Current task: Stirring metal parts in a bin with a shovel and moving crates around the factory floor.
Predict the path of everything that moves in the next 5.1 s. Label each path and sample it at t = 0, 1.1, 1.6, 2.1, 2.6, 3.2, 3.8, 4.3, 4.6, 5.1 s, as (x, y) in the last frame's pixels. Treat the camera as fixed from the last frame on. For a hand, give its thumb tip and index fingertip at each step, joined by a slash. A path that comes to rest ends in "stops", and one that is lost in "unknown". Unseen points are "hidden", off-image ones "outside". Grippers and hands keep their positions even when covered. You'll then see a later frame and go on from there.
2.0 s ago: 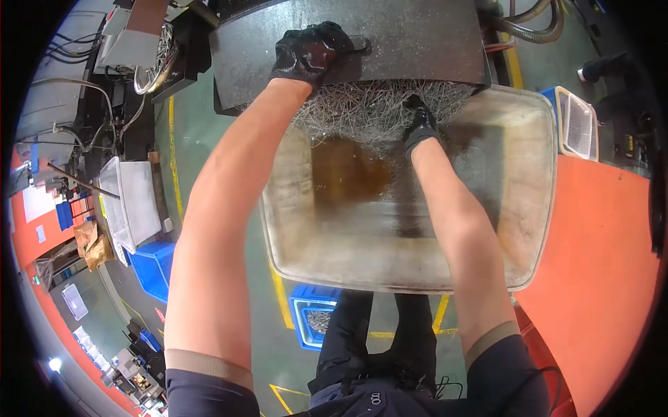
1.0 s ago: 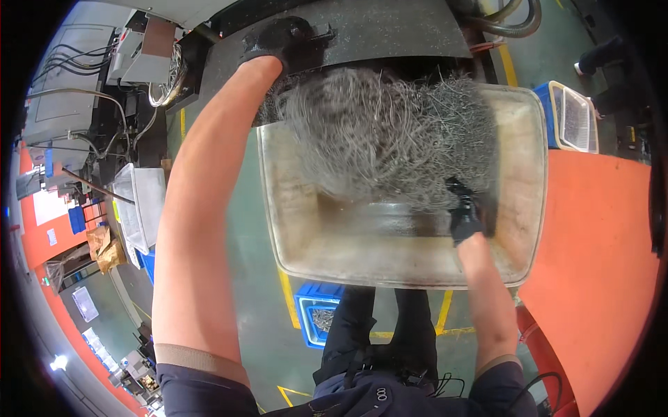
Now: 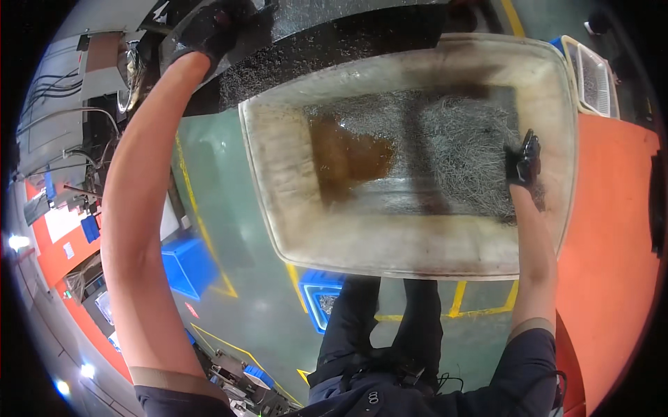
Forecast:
tangled bundle of metal shavings: (470, 154) (469, 153) (489, 146) (472, 160) (474, 158) (470, 152) (476, 145) (455, 147) (447, 151) (474, 157)
dark gray metal machine lid with handle: (292, 17) (306, 11) (242, 54) stops
left hand: (238, 18)/(238, 7) (273, 27)/(266, 13) (279, 155)/(270, 131) (287, 237)/(279, 219) (307, 250)/(301, 239) (304, 279)/(301, 272) (312, 281)/(315, 279) (309, 286)/(312, 285) (308, 291)/(311, 284) (310, 294)/(315, 292)
right hand: (509, 145)/(531, 129) (480, 184)/(494, 169) (516, 175)/(521, 173) (502, 180)/(515, 175) (489, 186)/(490, 174) (493, 162)/(494, 155) (479, 185)/(495, 153) (455, 186)/(456, 172) (470, 178)/(470, 168) (482, 183)/(484, 168)

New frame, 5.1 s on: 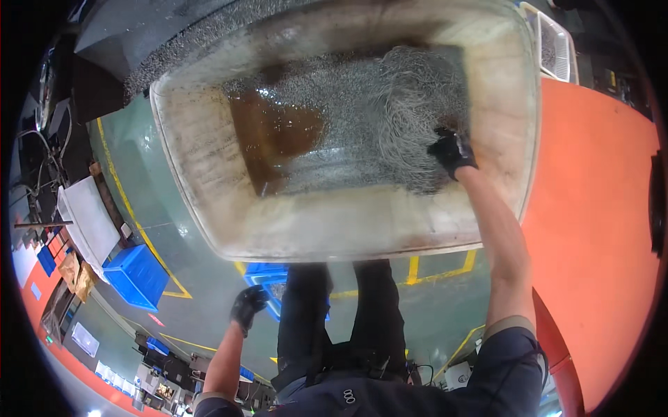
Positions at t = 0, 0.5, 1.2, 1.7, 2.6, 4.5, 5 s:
tangled bundle of metal shavings: (420, 120) (382, 125) (447, 112) (416, 101) (458, 150) hidden hidden
left hand: (255, 291)/(261, 287) (243, 301)/(248, 296) (250, 304)/(253, 296) (252, 312)/(259, 307) (260, 322)/(262, 310) (488, 313)/(487, 312) (509, 336)/(507, 337)
right hand: (429, 148)/(430, 131) (361, 168)/(360, 168) (457, 156)/(459, 132) (409, 152)/(411, 133) (425, 239)/(395, 222) (367, 367)/(369, 360) (443, 375)/(439, 371)

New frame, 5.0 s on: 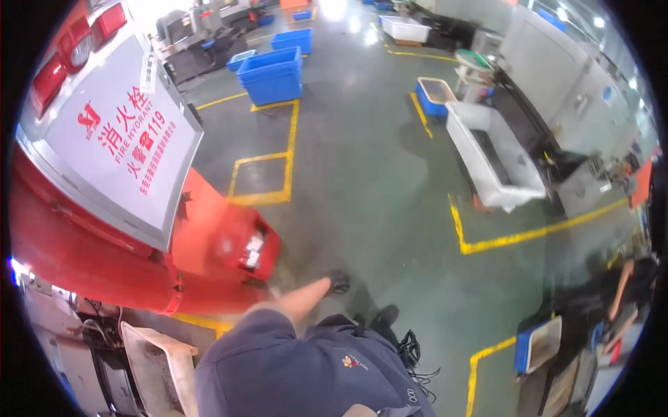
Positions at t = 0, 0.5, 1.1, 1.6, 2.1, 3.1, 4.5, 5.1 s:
left hand: (348, 277)/(350, 280) (324, 275)/(327, 276) (358, 148)/(357, 148) (360, 124)/(362, 125) (350, 101)/(347, 102) (312, 95)/(314, 93) (255, 99)/(258, 100) (250, 88)/(254, 91)
right hand: (429, 376)/(422, 379) (491, 244)/(484, 250) (468, 152)/(463, 159) (453, 105)/(448, 107) (432, 92)/(429, 91) (347, 63)/(349, 64) (302, 60)/(303, 63) (324, 74)/(322, 79)

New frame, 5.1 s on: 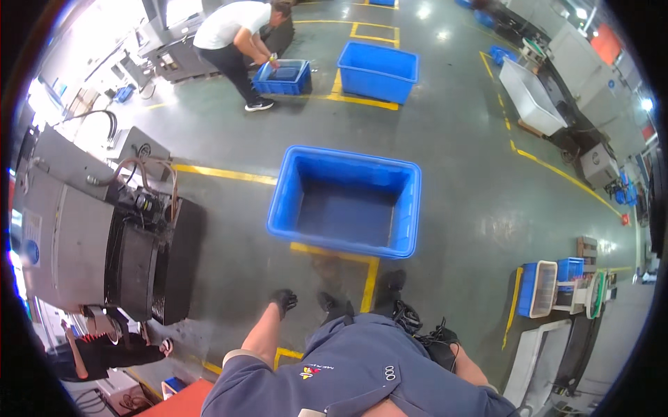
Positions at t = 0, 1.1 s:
left hand: (289, 291)/(295, 291) (380, 218)/(381, 221)
right hand: (442, 321)/(434, 323) (514, 234)/(508, 239)

